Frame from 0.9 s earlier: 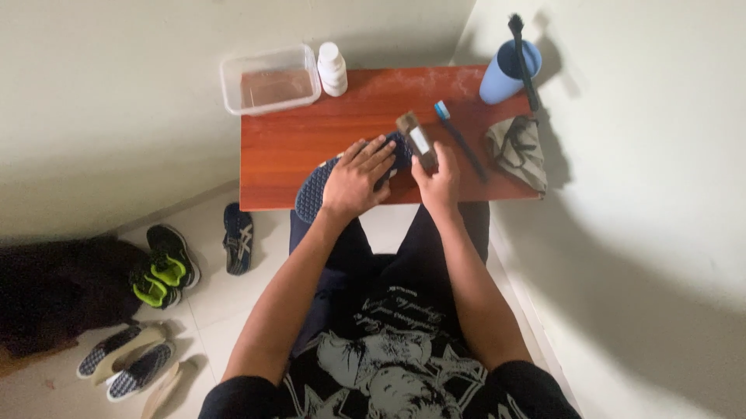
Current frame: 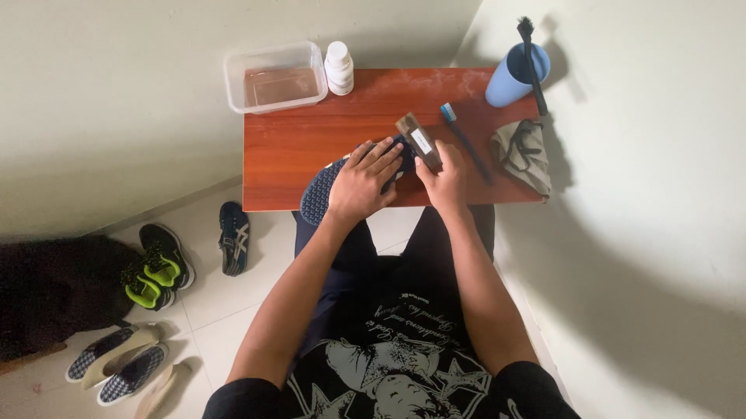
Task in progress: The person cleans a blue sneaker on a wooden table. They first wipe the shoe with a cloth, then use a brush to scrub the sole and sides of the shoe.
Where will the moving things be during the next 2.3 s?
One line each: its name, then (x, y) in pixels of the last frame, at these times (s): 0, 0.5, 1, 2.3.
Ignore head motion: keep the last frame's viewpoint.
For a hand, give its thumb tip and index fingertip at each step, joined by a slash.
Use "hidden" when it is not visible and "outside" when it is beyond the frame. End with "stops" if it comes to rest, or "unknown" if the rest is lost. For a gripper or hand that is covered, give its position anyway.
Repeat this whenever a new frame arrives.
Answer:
brown wooden shoe brush with white label: (418, 141) (421, 133) (431, 126) (442, 136)
right hand: (413, 159)/(432, 142) (417, 153)/(435, 139) (423, 145)/(442, 133) (433, 156)/(449, 143)

